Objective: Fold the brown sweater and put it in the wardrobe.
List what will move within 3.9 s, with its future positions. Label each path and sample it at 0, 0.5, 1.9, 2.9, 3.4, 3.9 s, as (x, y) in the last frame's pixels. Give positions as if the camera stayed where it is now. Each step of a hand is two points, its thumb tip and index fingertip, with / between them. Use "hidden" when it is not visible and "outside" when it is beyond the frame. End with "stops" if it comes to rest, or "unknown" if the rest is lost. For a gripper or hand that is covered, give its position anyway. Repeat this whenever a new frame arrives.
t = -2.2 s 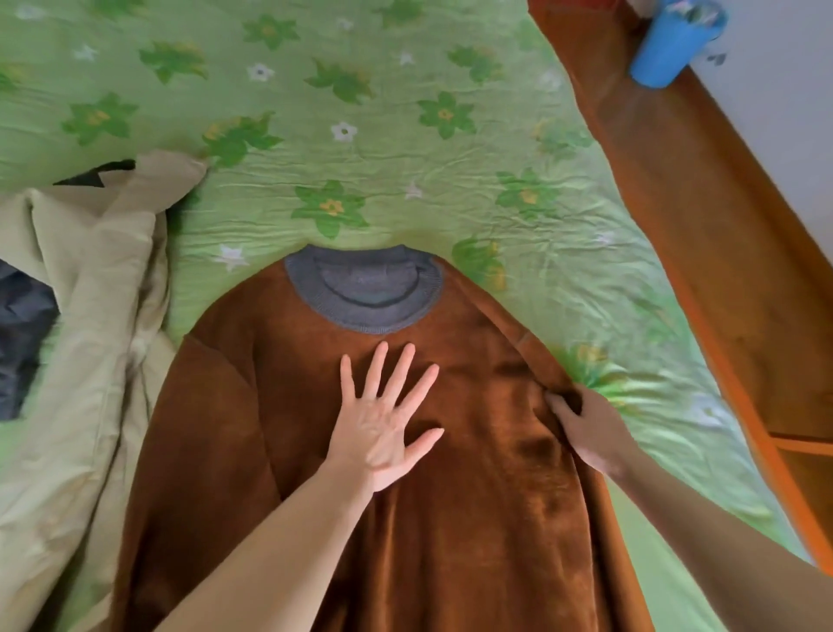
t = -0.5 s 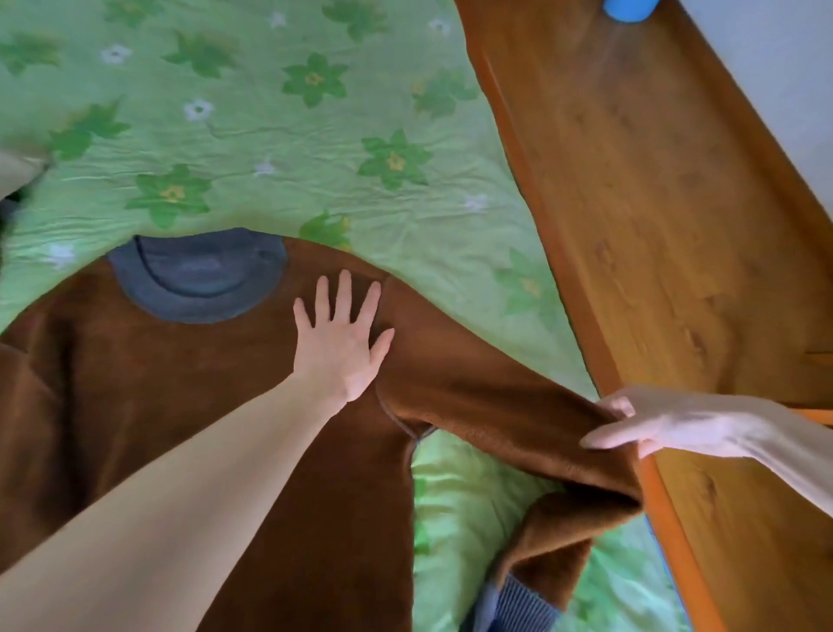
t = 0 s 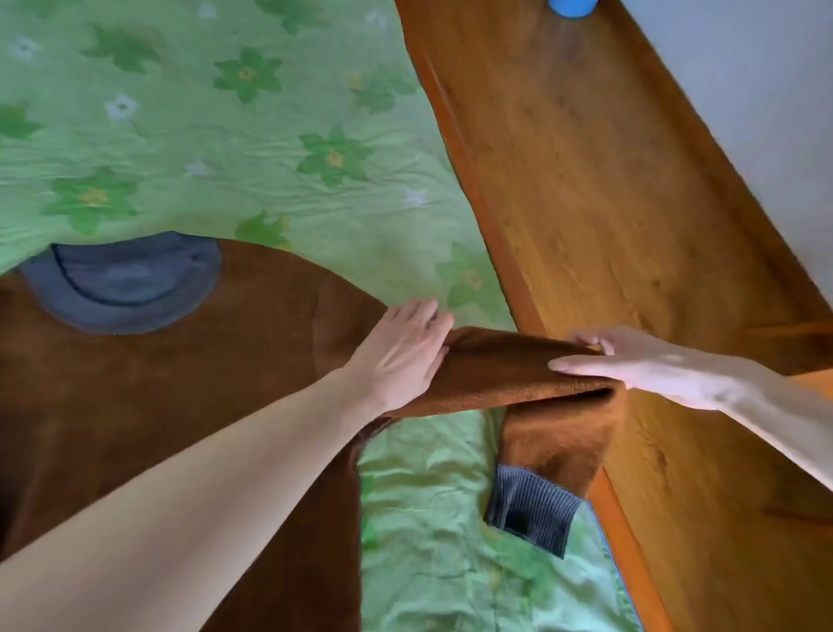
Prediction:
brown sweater: (182, 437) (210, 381) (239, 438) (134, 555) (131, 533) (139, 519)
left hand: (442, 344)/(436, 331) (445, 313)/(431, 305) (666, 443)/(629, 412) (57, 426)/(57, 430) outside outside

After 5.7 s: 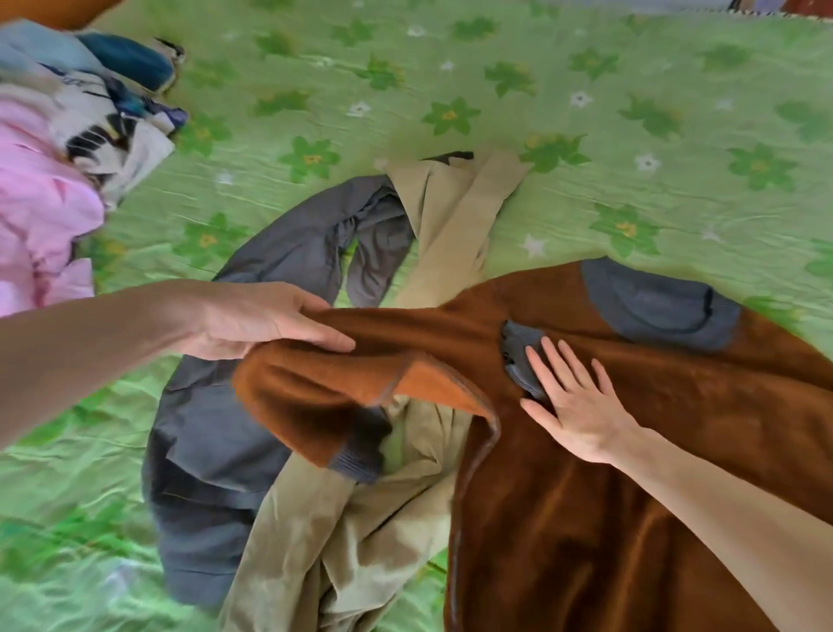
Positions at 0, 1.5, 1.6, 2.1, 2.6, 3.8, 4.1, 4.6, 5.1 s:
brown sweater: (638, 502) (508, 464) (491, 444) (609, 505) (659, 496) (641, 495) (645, 493) (632, 498) (649, 482)
left hand: (353, 355)/(352, 363) (104, 414)/(114, 404) (106, 382)/(125, 374) (337, 262)/(354, 284) (439, 332)/(460, 294) (520, 394)/(504, 346) (561, 407)/(559, 357) (479, 413)/(538, 367) (552, 377)/(543, 349)
right hand: (527, 399)/(532, 347) (301, 347)/(306, 315) (293, 362)/(285, 305) (344, 324)/(338, 330) (731, 319)/(729, 299) (832, 422)/outside (758, 427)/(768, 392) (723, 478)/(734, 423) (753, 384)/(749, 367)

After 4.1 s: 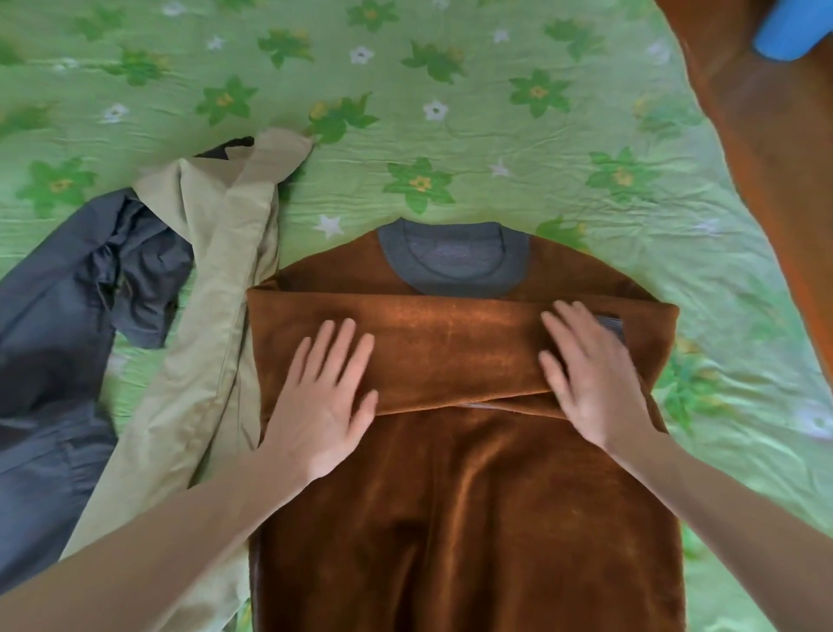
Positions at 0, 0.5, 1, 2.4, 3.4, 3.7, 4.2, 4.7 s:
brown sweater: (462, 450) (459, 456) (463, 438) (465, 467) (471, 523) (473, 560) (465, 598) outside
left hand: (368, 390)/(361, 338) (309, 418)/(349, 353) (346, 365)/(345, 334) (347, 360)/(352, 327) (394, 545)/(383, 483) (376, 585)/(367, 524) outside outside
right hand: (550, 352)/(555, 314) (531, 410)/(536, 353) (540, 311)/(539, 295) (559, 344)/(560, 322) (515, 538)/(514, 476) (521, 542)/(521, 481) outside outside

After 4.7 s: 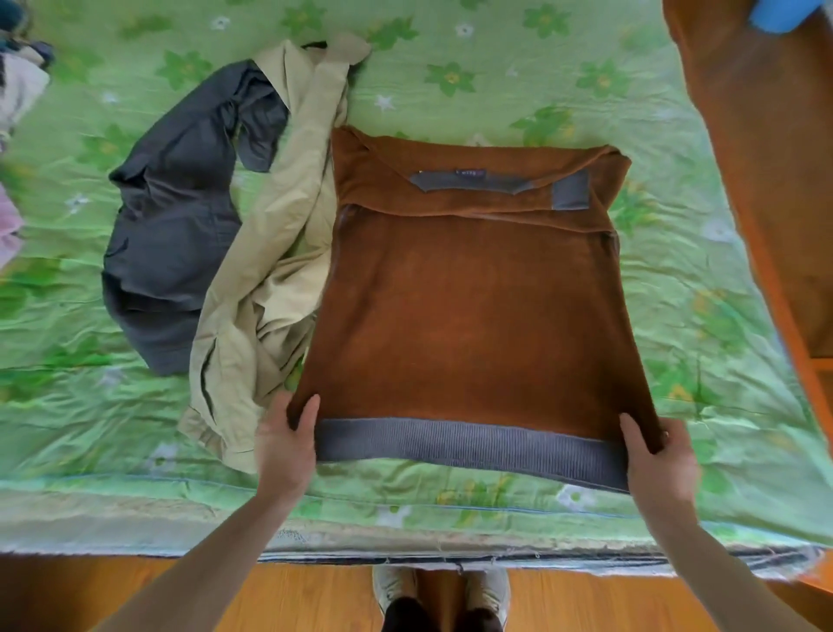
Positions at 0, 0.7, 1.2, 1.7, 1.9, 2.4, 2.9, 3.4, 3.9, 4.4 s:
brown sweater: (475, 313) (471, 313) (478, 247) (477, 246) (474, 242) (472, 245) (470, 246) (477, 238) (485, 248) (494, 221)
left hand: (312, 397)/(308, 414) (338, 382)/(323, 407) (333, 250)/(328, 264) (327, 233)/(328, 231) (330, 231)/(323, 221) (391, 287)/(386, 254) (337, 337)/(378, 286) (350, 303)/(391, 260) (342, 272)/(349, 275) (338, 169)/(340, 187)
right hand: (624, 419)/(637, 433) (629, 420)/(641, 443) (633, 293)/(640, 298) (615, 255)/(603, 250) (595, 253)/(622, 232) (557, 276)/(581, 249) (566, 344)/(572, 294) (654, 371)/(600, 299) (655, 337)/(638, 320) (646, 198)/(637, 216)

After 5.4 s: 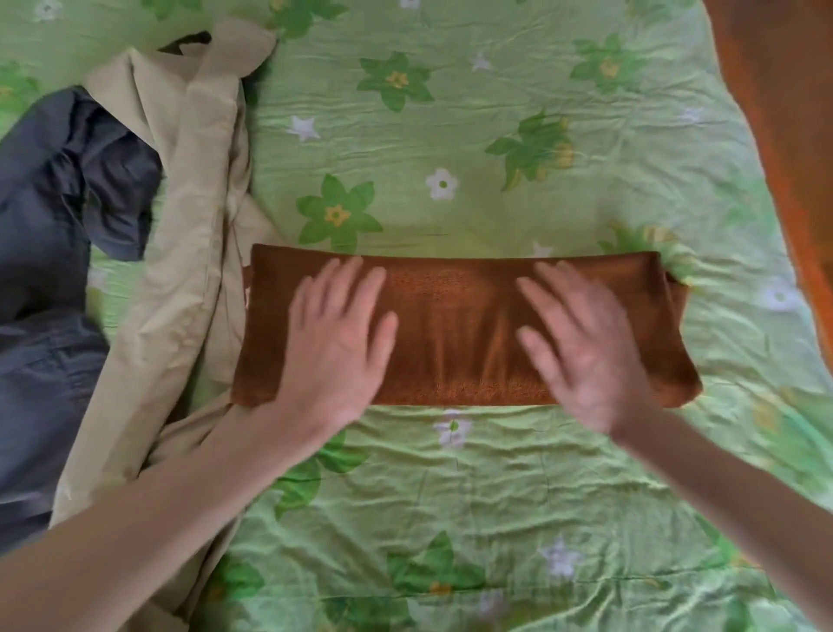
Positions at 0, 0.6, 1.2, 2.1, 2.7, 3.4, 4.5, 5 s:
brown sweater: (462, 332) (461, 332) (460, 330) (464, 332) (361, 320) (348, 320) (355, 340) (389, 468)
left hand: (388, 311)/(376, 271) (358, 328)/(331, 273) (498, 346)/(480, 294) (582, 322)/(563, 287) (327, 309)/(327, 286) (329, 331)/(311, 278) (307, 313)/(291, 312) unknown
right hand: (528, 328)/(533, 280) (589, 321)/(609, 276) (594, 314)/(616, 272) (616, 312)/(606, 298) (431, 334)/(435, 276) (368, 329)/(379, 285) (394, 336)/(434, 309) unknown

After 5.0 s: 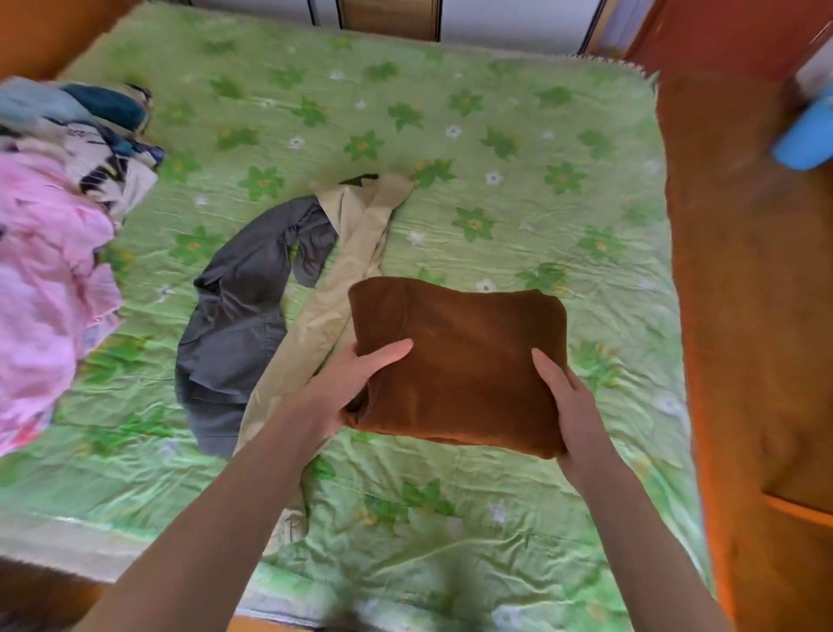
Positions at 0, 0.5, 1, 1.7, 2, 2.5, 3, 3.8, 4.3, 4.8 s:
brown sweater: (458, 365) (578, 622) outside hidden hidden hidden outside outside outside outside
left hand: (421, 347)/(410, 346) (472, 514)/(450, 431) outside unknown
right hand: (528, 357)/(527, 348) outside/(748, 614) unknown

